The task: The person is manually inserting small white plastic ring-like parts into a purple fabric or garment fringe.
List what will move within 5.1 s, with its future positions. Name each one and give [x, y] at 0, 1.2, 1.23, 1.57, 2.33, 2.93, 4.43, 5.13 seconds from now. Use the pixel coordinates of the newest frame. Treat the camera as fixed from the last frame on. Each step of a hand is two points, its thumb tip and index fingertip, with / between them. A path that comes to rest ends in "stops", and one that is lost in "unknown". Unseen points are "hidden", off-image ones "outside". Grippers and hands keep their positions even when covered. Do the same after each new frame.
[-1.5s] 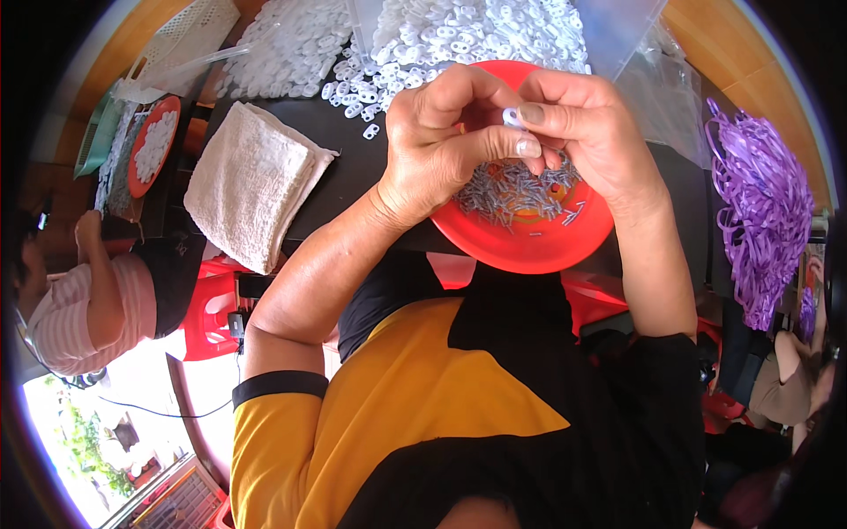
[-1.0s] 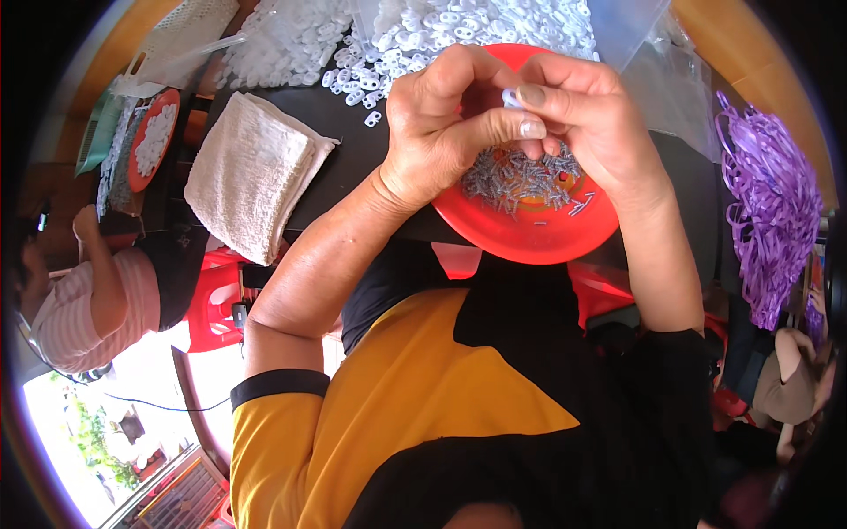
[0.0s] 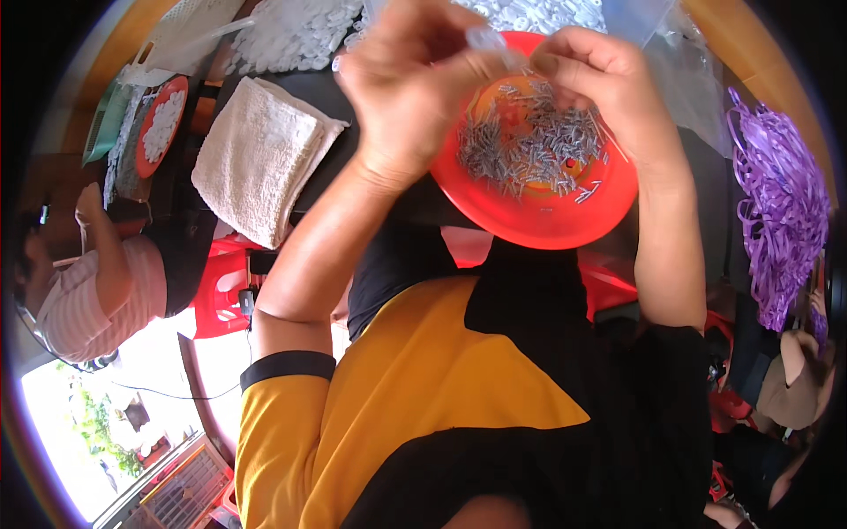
small white plastic two-hole piece: hidden hidden hidden hidden hidden [514, 118] [538, 52] [527, 44]
left hand: [495, 49]/[473, 27] [391, 94]/[381, 82] [392, 94]/[381, 83] [467, 86]/[464, 81] [508, 84]/[511, 91] [511, 89]/[505, 88] [541, 53]/[537, 61] [523, 41]/[526, 51]
right hand: [543, 71]/[538, 70] [512, 127]/[509, 120] [515, 122]/[512, 116] [537, 93]/[536, 90] [535, 94]/[539, 87] [548, 60]/[544, 55] [558, 45]/[558, 37] [545, 49]/[552, 43]

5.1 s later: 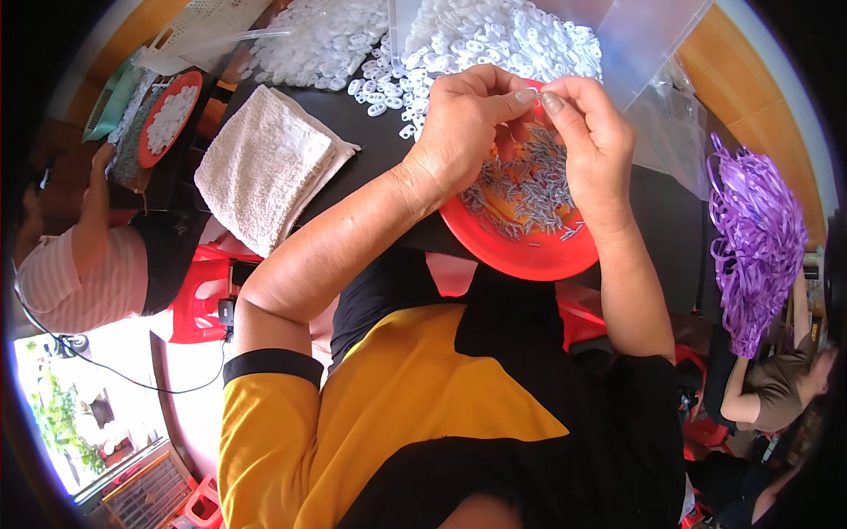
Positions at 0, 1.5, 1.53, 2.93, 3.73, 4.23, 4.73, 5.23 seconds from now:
small white plastic two-hole piece: [532, 94] [527, 101] [527, 102] [531, 113] [508, 90] [508, 87] stops
small white plastic two-hole piece: hidden hidden hidden hidden [484, 41] [499, 48] [518, 57] [542, 71]
left hand: [529, 91]/[529, 99] [524, 101]/[521, 107] [524, 101]/[521, 107] [535, 115]/[527, 123] [513, 90]/[511, 104] [444, 48]/[467, 46] [450, 53]/[480, 59] [506, 84]/[505, 90]
right hand: [547, 99]/[553, 94] [545, 106]/[546, 101] [544, 108]/[543, 103] [505, 54]/[501, 44] [492, 42]/[490, 33] [474, 97]/[475, 93] [462, 117]/[463, 109] [551, 76]/[547, 72]

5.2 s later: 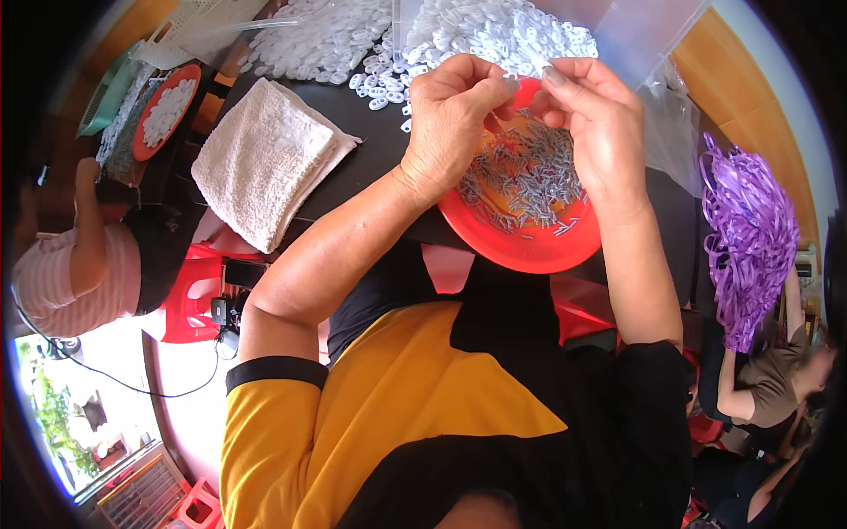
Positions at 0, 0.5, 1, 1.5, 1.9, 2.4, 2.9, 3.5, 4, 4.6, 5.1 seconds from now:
small white plastic two-hole piece: [511, 78] [512, 82] [513, 84] [534, 105] [542, 119] [538, 112] [528, 113] [528, 109] [523, 107] [524, 108] [534, 112]
small white plastic two-hole piece: [544, 69] [534, 75] [534, 78] [540, 94] [544, 114] [540, 108] [529, 103] [544, 92] [538, 91] [535, 95] [535, 99]
left hand: [509, 80]/[508, 86] [510, 85]/[507, 91] [515, 89]/[509, 94] [545, 114]/[536, 89] [546, 136]/[545, 106] [542, 121]/[535, 97] [527, 115]/[522, 94] [527, 108]/[520, 90] [523, 107]/[519, 89] [523, 109]/[518, 91] [539, 124]/[532, 88]
right hand: [553, 73]/[548, 69] [544, 79]/[536, 77] [545, 81]/[535, 82] [553, 91]/[542, 98] [559, 101]/[549, 118] [556, 102]/[545, 116] [544, 97]/[537, 105] [558, 87]/[547, 97] [549, 87]/[538, 97] [547, 90]/[537, 100] [549, 91]/[537, 104]

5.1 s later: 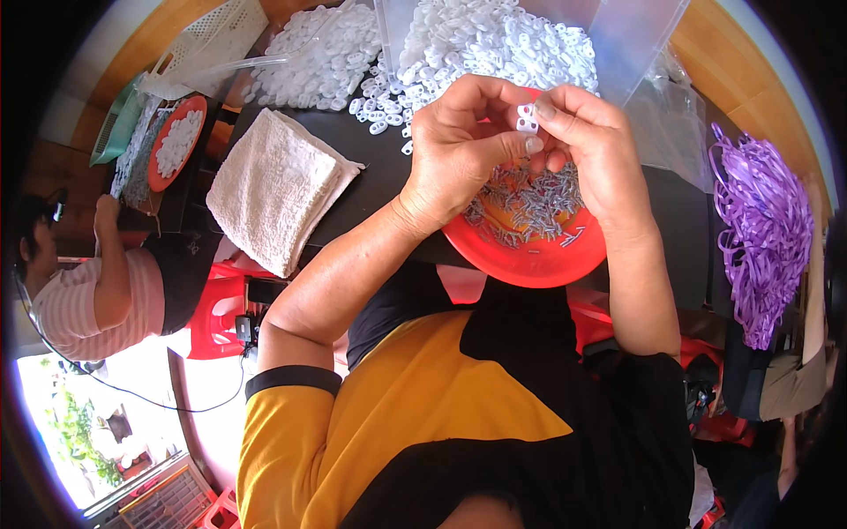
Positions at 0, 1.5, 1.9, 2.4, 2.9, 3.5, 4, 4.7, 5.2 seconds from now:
small white plastic two-hole piece: [527, 126] [529, 137] [528, 144] [519, 135] [527, 126] hidden hidden hidden hidden
small white plastic two-hole piece: [527, 112] [529, 129] [528, 140] [519, 132] [527, 121] hidden hidden hidden hidden
left hand: [534, 138]/[522, 101] [542, 159]/[533, 124] [544, 165]/[530, 137] [538, 156]/[529, 125] [538, 148]/[531, 116] outside [405, 143]/[395, 130] [410, 147]/[397, 137] [408, 147]/[400, 140]
right hand: [540, 103]/[530, 116] [544, 117]/[537, 145] [540, 128]/[536, 153] [537, 122]/[522, 145] [546, 110]/[529, 129] [512, 175]/[516, 164] [521, 151]/[527, 147] [519, 146]/[512, 139] [497, 150]/[500, 148]

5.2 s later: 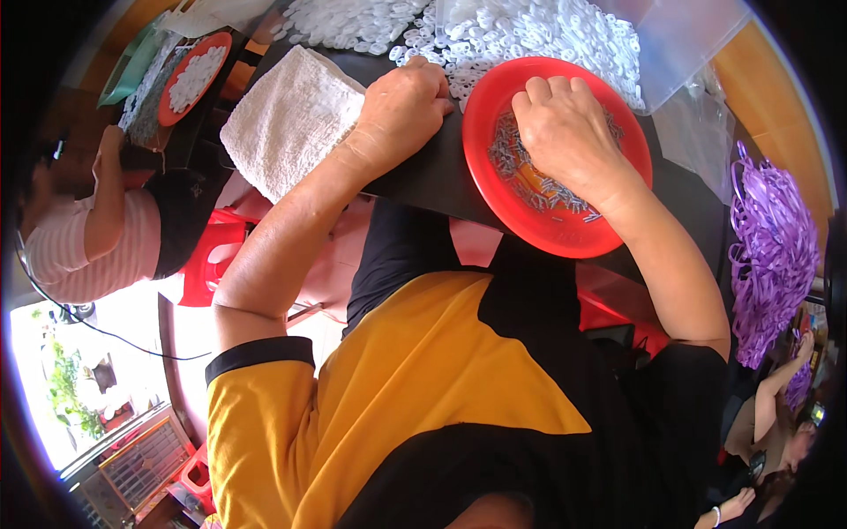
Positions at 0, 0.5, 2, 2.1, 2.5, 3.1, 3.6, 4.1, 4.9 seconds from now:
left hand: [445, 101]/[438, 94] [445, 105]/[437, 95] [437, 118]/[431, 107] [437, 119]/[431, 108] [435, 118]/[431, 108] [555, 102]/[553, 100] [556, 74]/[564, 86] [565, 78]/[564, 94] [563, 67]/[564, 73]
right hand: [536, 119]/[539, 117] [542, 121]/[544, 119] [530, 116]/[533, 115] [528, 116]/[532, 114] [531, 107]/[535, 105] [575, 100]/[578, 94] [586, 88]/[582, 77] [580, 82]/[573, 79] [591, 82]/[591, 77]

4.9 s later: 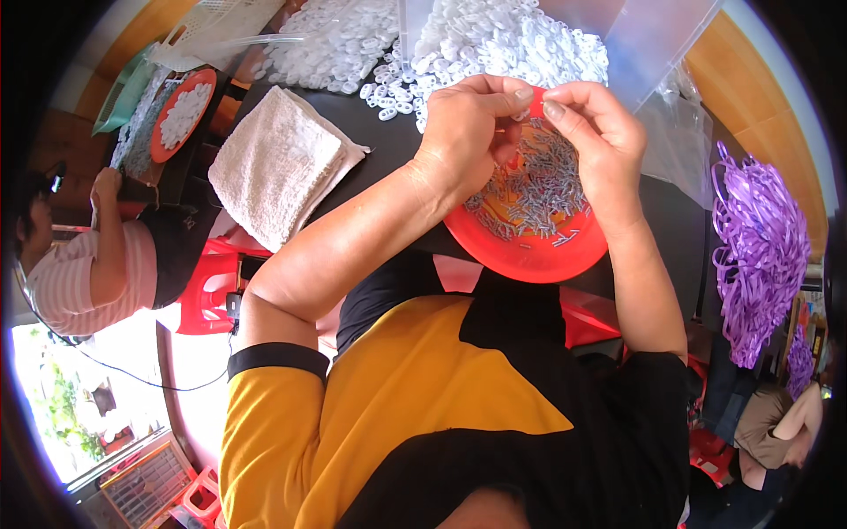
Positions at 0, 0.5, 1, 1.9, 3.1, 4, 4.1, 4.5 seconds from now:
left hand: [523, 93]/[525, 99] [524, 89]/[530, 86] [527, 105]/[529, 98] [538, 111]/[533, 115] [527, 105]/[526, 112] [524, 106]/[520, 117] [525, 107]/[522, 117] [514, 101]/[512, 111]
right hand: [551, 105]/[552, 100] [556, 116]/[552, 109] [546, 108]/[550, 101] [549, 105]/[551, 104] [546, 107]/[550, 103] [538, 110]/[541, 110] [536, 113]/[538, 113] [550, 49]/[544, 41]

